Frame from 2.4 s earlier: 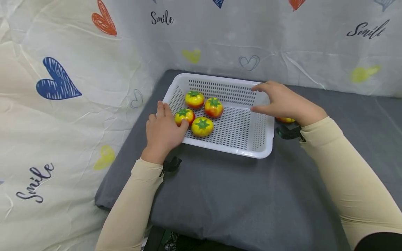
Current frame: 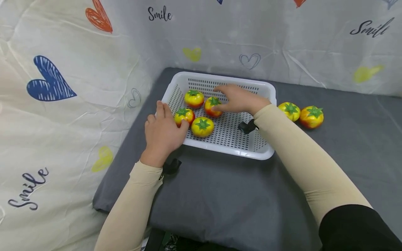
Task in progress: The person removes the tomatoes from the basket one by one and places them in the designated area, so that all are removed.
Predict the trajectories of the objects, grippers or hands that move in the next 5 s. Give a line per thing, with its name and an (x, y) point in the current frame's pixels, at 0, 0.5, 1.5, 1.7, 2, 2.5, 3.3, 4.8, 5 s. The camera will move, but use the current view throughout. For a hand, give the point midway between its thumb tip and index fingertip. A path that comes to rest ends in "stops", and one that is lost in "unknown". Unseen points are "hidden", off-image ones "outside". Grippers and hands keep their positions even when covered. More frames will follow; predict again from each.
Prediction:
red and yellow tomato: (213, 107) (213, 107) (215, 106) (215, 106) (216, 105) (217, 104) (219, 108) (252, 112) (255, 113)

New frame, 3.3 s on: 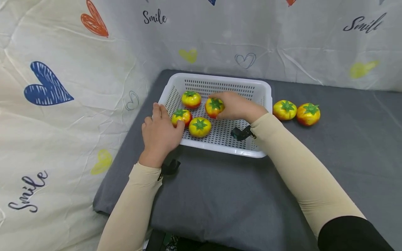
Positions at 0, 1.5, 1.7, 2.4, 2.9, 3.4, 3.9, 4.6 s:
red and yellow tomato: (215, 107) (246, 111) (249, 112) (265, 109) (286, 109) (297, 115) (293, 123) (291, 127)
right hand: (212, 108) (241, 111) (245, 111) (261, 110) (282, 108) (292, 114) (289, 121) (287, 126)

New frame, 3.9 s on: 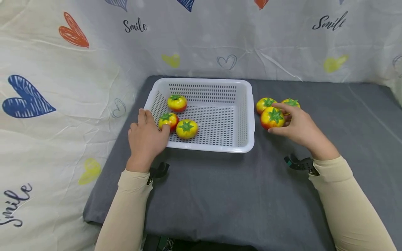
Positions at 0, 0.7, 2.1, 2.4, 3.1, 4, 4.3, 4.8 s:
red and yellow tomato: (273, 119) (274, 122) (270, 124) (270, 123) (264, 124) stops
right hand: (269, 117) (268, 122) (268, 122) (268, 121) (269, 120) (274, 116) (272, 111) (259, 106)

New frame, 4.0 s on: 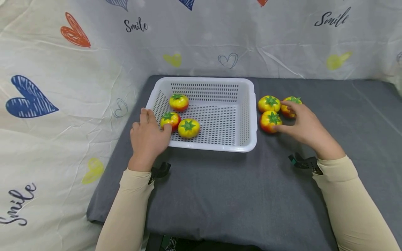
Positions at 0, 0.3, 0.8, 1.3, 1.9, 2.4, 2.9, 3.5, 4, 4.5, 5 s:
right hand: (276, 115) (275, 109) (261, 105) (252, 98) (235, 98) (227, 100) (218, 100) (210, 103) (203, 102) (195, 106) (188, 117)

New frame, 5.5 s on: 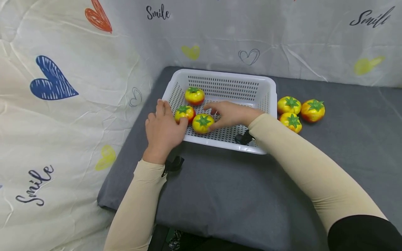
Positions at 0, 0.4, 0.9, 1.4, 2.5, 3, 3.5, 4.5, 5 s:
yellow tomato: (203, 124) (203, 124) (203, 124) (204, 122) (205, 114) (204, 115) (210, 114) (228, 115) (240, 116)
right hand: (204, 120) (204, 122) (204, 123) (205, 122) (204, 115) (204, 114) (210, 115) (228, 116) (240, 117)

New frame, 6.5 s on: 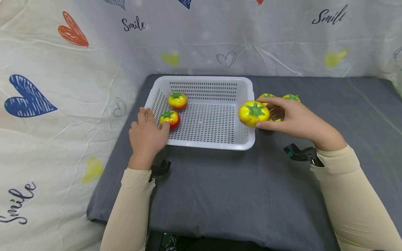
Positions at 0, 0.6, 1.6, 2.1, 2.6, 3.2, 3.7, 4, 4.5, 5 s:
yellow tomato: (254, 114) (271, 114) (295, 114) (299, 117) (298, 121) (295, 123) stops
right hand: (256, 114) (273, 114) (297, 114) (301, 116) (298, 120) (296, 122) stops

